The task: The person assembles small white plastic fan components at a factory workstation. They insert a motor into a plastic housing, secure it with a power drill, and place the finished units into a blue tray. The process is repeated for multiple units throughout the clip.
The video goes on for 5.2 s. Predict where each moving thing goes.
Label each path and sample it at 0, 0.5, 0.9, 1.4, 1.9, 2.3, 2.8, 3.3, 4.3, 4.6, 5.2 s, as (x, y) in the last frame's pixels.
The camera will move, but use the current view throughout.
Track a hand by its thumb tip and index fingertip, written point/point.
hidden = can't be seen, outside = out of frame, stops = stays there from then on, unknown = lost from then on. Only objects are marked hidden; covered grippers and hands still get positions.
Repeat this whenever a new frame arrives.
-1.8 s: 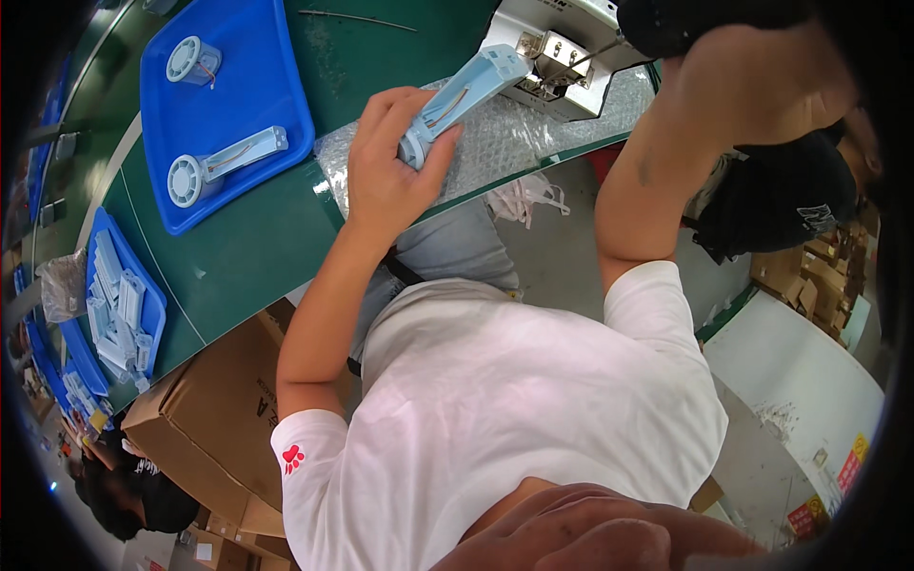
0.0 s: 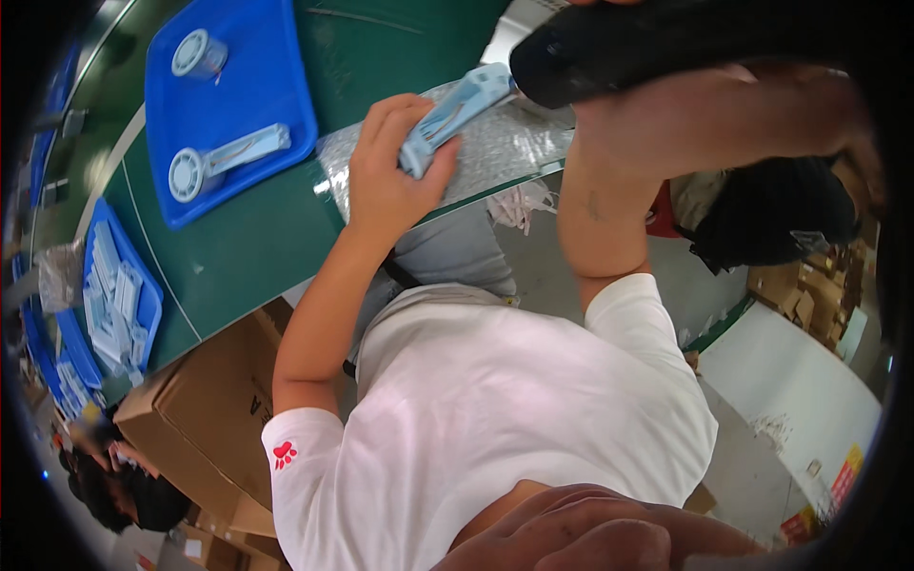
black electric screwdriver: (657, 46) (672, 41) (685, 37) (705, 31) (689, 39) (646, 27) (635, 26) (652, 37) (772, 91) (754, 98) (753, 118)
light blue fan with handle: (450, 117) (443, 114) (452, 116) (457, 113) (468, 111) (479, 115) (480, 115) (485, 116) outside stops
round fan motor head: hidden hidden hidden hidden hidden hidden hidden hidden outside outside (165, 108)
left hand: (446, 142)/(432, 115) (446, 142)/(429, 116) (448, 143)/(433, 117) (451, 141)/(435, 117) (455, 141)/(439, 117) (460, 142)/(441, 117) (461, 141)/(440, 115) (469, 152)/(449, 117) outside outside (186, 114)/(155, 82)

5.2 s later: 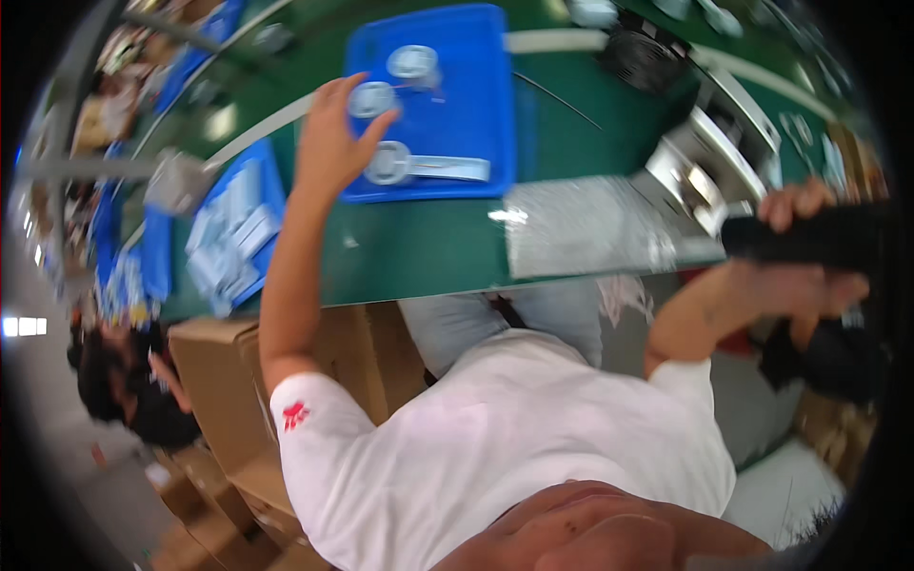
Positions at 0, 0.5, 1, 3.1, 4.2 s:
black electric screwdriver: (807, 237) (772, 161) (809, 227) (770, 182) (748, 175)
light blue fan with handle: (420, 166) (406, 150) (603, 194) (604, 204) (620, 209)
left hand: (391, 116)/(370, 75) (387, 173)/(374, 134) (588, 218)/(583, 184) (597, 224)/(587, 196) (604, 227)/(596, 198)

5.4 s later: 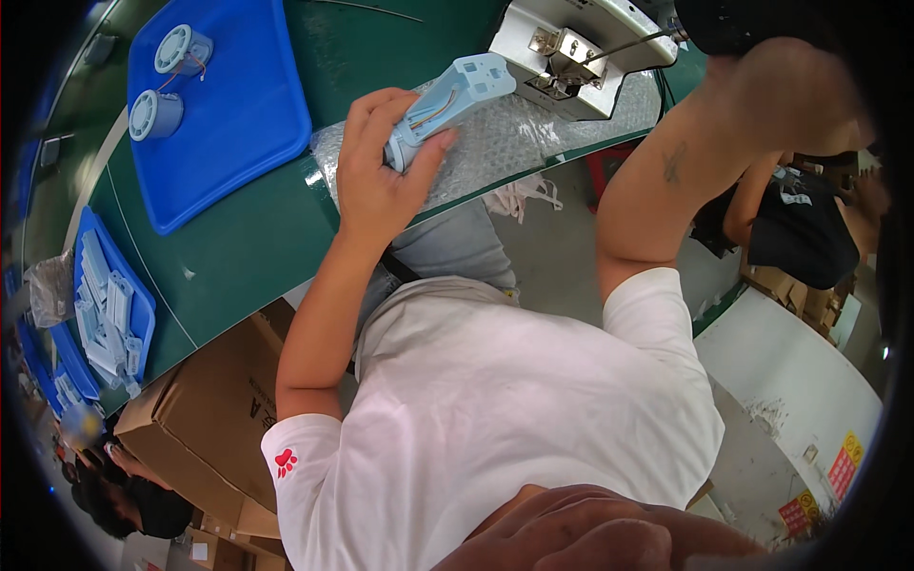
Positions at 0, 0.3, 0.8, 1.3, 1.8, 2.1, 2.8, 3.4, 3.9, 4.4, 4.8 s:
black electric screwdriver: hidden hidden (663, 21) (633, 18) (643, 37) (647, 42) (665, 70) hidden hidden hidden (776, 23)
light blue fan with handle: (443, 108) (446, 110) (479, 108) (485, 110) (492, 116) (498, 119) (494, 113) outside outside stops
round fan motor head: hidden hidden hidden hidden hidden hidden hidden hidden (127, 9) (139, 10) (142, 75)
left hand: (447, 138)/(426, 104) (448, 138)/(426, 105) (456, 141)/(436, 106) (461, 140)/(439, 106) (462, 144)/(441, 107) (463, 146)/(444, 108) (464, 146)/(444, 109) outside unknown

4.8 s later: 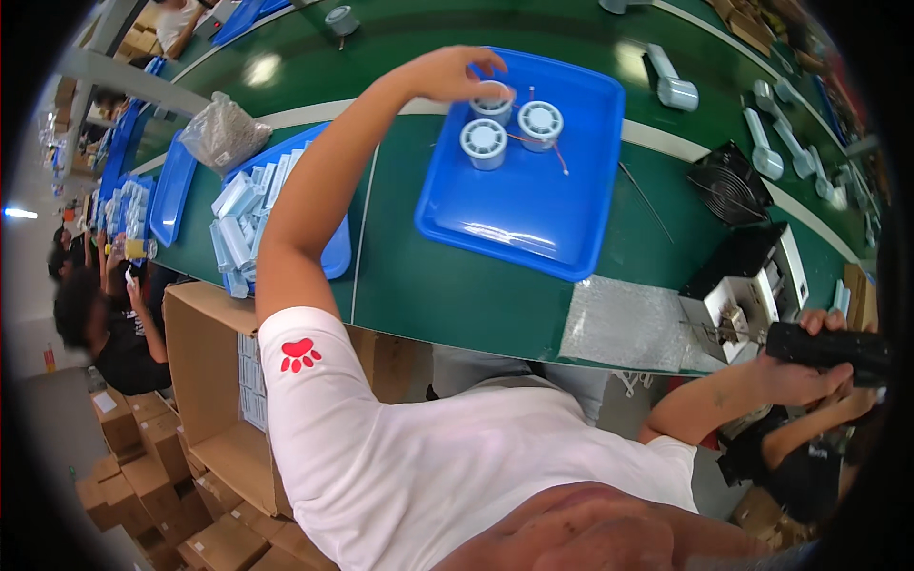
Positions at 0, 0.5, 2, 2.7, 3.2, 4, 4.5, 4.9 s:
black electric screwdriver: (828, 351) (831, 321) (853, 335) stops
round fan motor head: (341, 20) (309, 24) (498, 273) (508, 280) (514, 282) (631, 224) (557, 179) (588, 204)
light blue handle housing: hidden hidden hidden hidden hidden (561, 211) (568, 252) (568, 240)
left hand: (499, 94)/(492, 68) (322, 29)/(295, 27) (338, 169)/(297, 147) (254, 195)/(205, 210) (241, 226)/(216, 233) (554, 227)/(547, 162) (548, 158)/(537, 114) (510, 25)/(521, 18)
right hand: (843, 381)/(845, 320) (838, 315)/(851, 313) (525, 270)/(511, 207) (528, 267)/(515, 211) (514, 270)/(503, 215) (608, 198)/(618, 141) (564, 234)/(590, 169) (583, 252)/(575, 213)

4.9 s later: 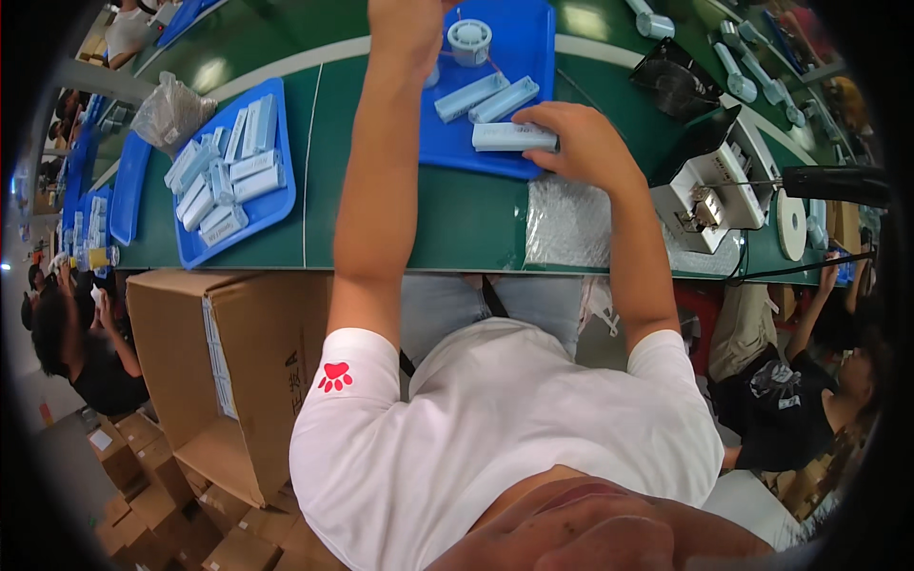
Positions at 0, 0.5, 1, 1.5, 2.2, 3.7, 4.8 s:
round fan motor head: (524, 28) outside outside outside outside outside (402, 121)
light blue handle housing: (514, 137) outside outside outside outside outside (412, 101)
left hand: outside (560, 19)/(549, 5) (570, 38)/(565, 28) (574, 90)/outside outside (565, 22)/outside (411, 126)/(390, 91)
right hand: (532, 151)/(518, 113) outside outside (620, 14)/outside outside (552, 19)/outside (508, 113)/(499, 103)

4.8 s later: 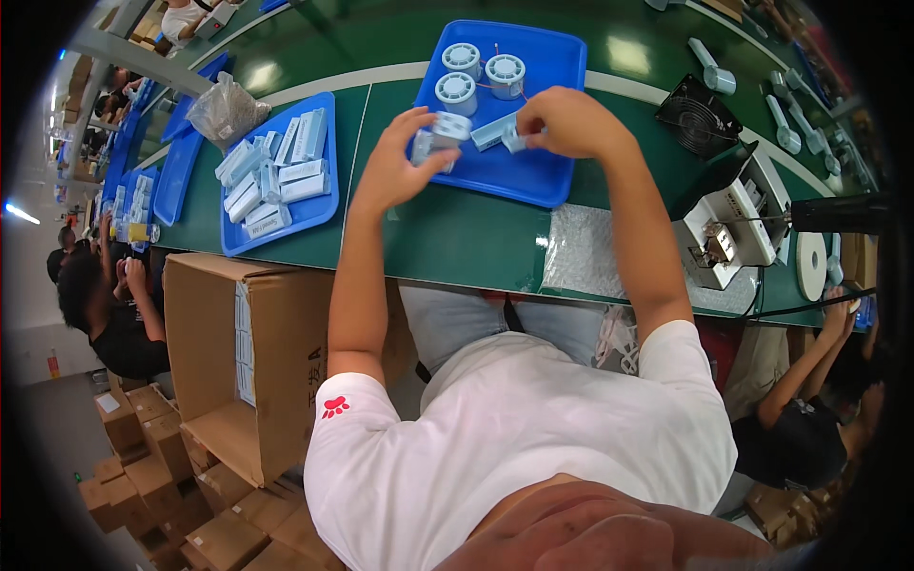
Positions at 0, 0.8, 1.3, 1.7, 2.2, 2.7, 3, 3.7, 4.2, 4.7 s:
round fan motor head: (456, 93) (455, 88) (451, 11) outside (502, 7) (519, 20) (526, 26) (534, 39) (532, 47) (505, 144)
round fan motor head: (434, 148) (451, 140) stops
light blue handle housing: (450, 128) (440, 102) (434, 87) stops
light blue handle housing: (520, 137) (583, 48) (632, 43) (646, 65) (631, 54) (622, 71) (619, 72) (597, 73) (589, 77) (533, 127)
left hand: (448, 151)/(432, 117) (471, 102)/(440, 71) (471, 36)/outside (501, 19)/outside (530, 46)/outside (545, 68)/outside (545, 73)/outside (574, 73)/outside (571, 73)/(563, 4) (487, 155)/(484, 98)
right hand: (538, 145)/(531, 135) (561, 59)/(587, 16) (613, 64)/(648, 17) (626, 71)/(683, 47) (611, 62)/(656, 20) (611, 83)/(637, 14) (609, 88)/(632, 19) (589, 83)/(606, 31) (579, 80)/(599, 41) (536, 141)/(533, 118)

